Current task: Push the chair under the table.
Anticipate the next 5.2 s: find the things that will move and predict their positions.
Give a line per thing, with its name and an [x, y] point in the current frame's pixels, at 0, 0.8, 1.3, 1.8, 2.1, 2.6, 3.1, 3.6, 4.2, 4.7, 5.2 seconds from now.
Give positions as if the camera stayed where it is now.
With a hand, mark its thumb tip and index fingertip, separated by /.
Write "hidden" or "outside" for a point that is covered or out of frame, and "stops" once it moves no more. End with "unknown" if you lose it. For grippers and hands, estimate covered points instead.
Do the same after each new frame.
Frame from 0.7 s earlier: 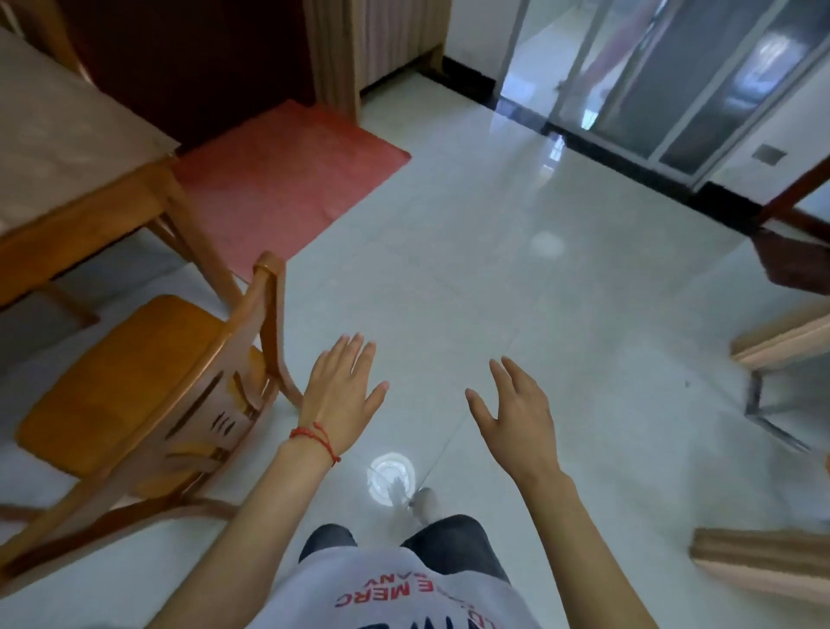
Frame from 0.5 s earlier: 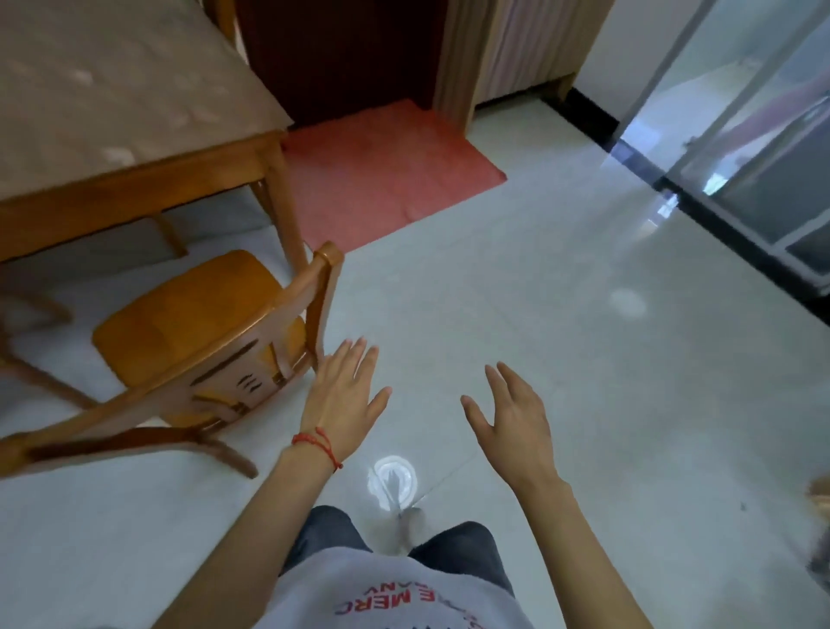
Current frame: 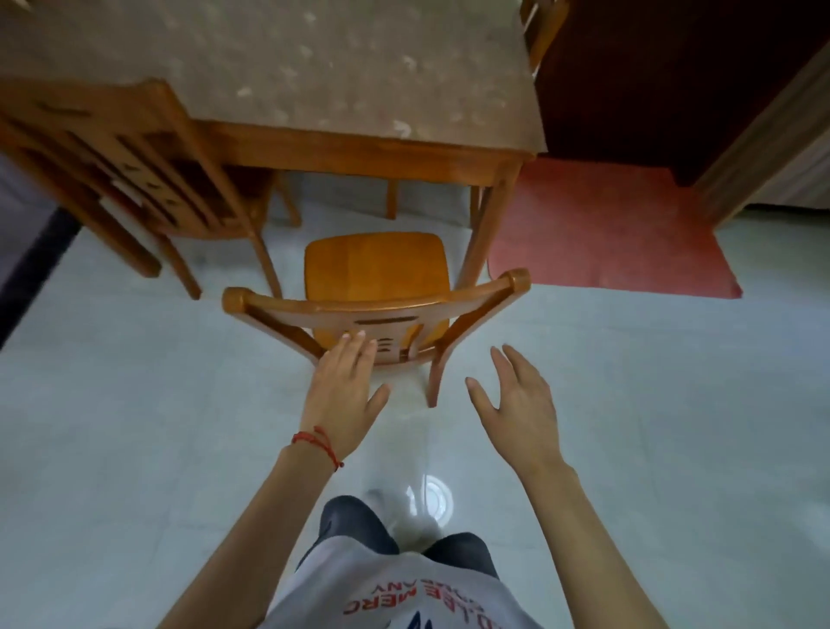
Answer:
wooden chair with carved backrest: [380, 315] [381, 289] [375, 282] [357, 263] [350, 245] [350, 189] [351, 146] [348, 114] [346, 113] [342, 116] [343, 120]
left hand: [390, 375]/[371, 331] [330, 299]/[340, 315] [333, 297]/[340, 312] [320, 276]/[327, 293] [317, 253]/[322, 267] [314, 191]/[319, 203] [316, 141]/[321, 150] [321, 108]/[322, 113] [317, 102]/[318, 107] [315, 104]/[316, 110] [306, 105]/[312, 116]
right hand: [468, 375]/[493, 343] [444, 290]/[433, 313] [435, 291]/[425, 303] [420, 273]/[405, 287] [413, 250]/[399, 265] [403, 192]/[393, 205] [397, 145]/[390, 160] [393, 111]/[384, 125] [389, 112]/[382, 128] [385, 110]/[378, 125] [390, 120]/[380, 128]

